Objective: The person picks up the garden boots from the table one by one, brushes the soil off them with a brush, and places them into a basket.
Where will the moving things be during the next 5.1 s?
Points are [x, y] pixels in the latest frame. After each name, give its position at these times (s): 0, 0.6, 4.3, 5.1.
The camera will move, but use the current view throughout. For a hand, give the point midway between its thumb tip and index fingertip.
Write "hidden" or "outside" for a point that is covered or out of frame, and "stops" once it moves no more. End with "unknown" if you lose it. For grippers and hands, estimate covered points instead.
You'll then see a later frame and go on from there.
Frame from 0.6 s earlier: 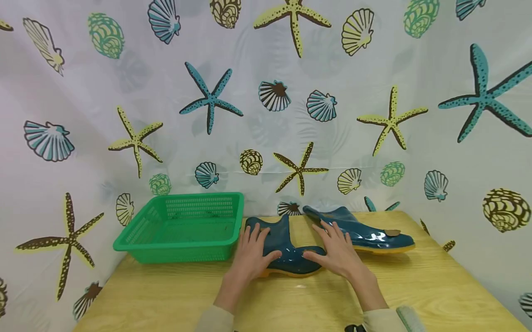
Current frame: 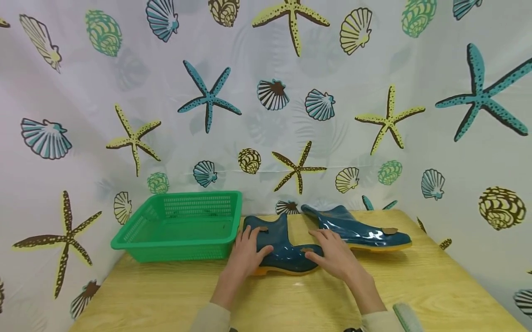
pale green scrub brush: [408, 320] [408, 320] hidden [382, 283]
brown soil clump: [263, 229] [263, 228] [263, 214] [260, 209]
left hand: [269, 233] [254, 234] [253, 236] [253, 229]

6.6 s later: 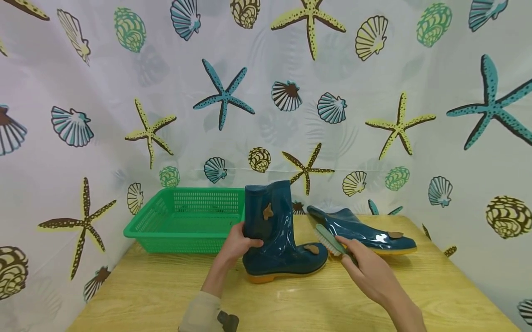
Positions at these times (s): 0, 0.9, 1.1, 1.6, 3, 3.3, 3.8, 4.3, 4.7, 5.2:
pale green scrub brush: [334, 243] [313, 228] [305, 224] [291, 218] [288, 216] [286, 217] [286, 221] stops
brown soil clump: [268, 212] [268, 214] [269, 215] [269, 221] [264, 224] stops
right hand: [335, 240] [317, 229] [311, 225] [301, 219] [296, 214] [294, 215] [294, 219] stops

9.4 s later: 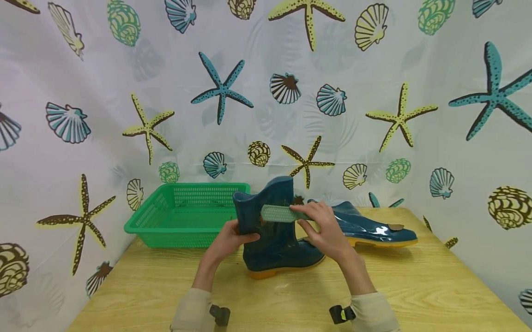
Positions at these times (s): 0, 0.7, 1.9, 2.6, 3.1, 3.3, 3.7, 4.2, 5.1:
pale green scrub brush: [284, 214] [286, 220] [285, 215] [289, 227] [303, 217] [308, 215] [315, 215] [316, 216] [316, 224]
brown soil clump: [262, 219] [263, 216] [271, 283] [266, 330] stops
right hand: [294, 214] [295, 218] [295, 214] [298, 223] [310, 216] [315, 215] [321, 214] [323, 216] [322, 224]

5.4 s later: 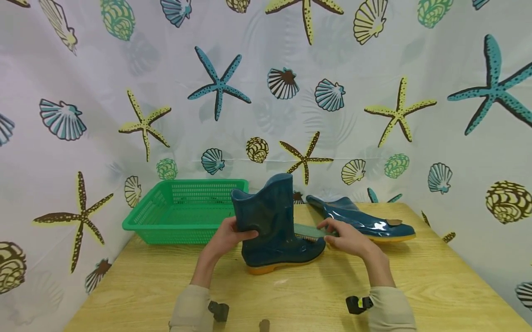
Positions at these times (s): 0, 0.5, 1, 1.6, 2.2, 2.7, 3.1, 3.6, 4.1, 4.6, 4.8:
pale green scrub brush: [313, 232] [321, 233] [315, 229] [321, 230] [319, 232] [318, 226] [324, 230] [319, 227] [332, 232] [318, 230] [324, 231]
right hand: [319, 229] [327, 231] [321, 229] [326, 229] [324, 233] [324, 228] [329, 232] [325, 229] [335, 232] [323, 230] [327, 231]

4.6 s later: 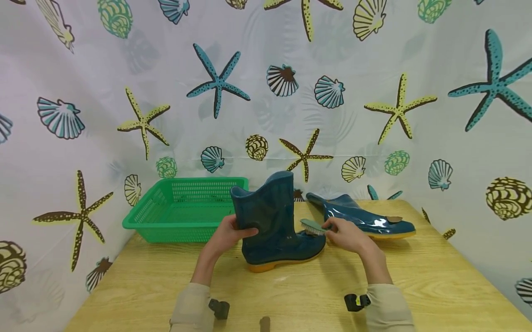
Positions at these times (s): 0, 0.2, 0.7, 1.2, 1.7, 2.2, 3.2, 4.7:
pale green scrub brush: [318, 228] [324, 228] [326, 239] [319, 208] [309, 205] [311, 206] [301, 217] [301, 216]
brown soil clump: [311, 233] [314, 234] [318, 247] [319, 267] stops
left hand: [260, 221] [260, 221] [260, 221] [260, 221] [260, 221] [251, 206] [266, 198] [285, 216]
right hand: [323, 227] [327, 229] [332, 234] [323, 213] [312, 207] [314, 208] [303, 219] [306, 215]

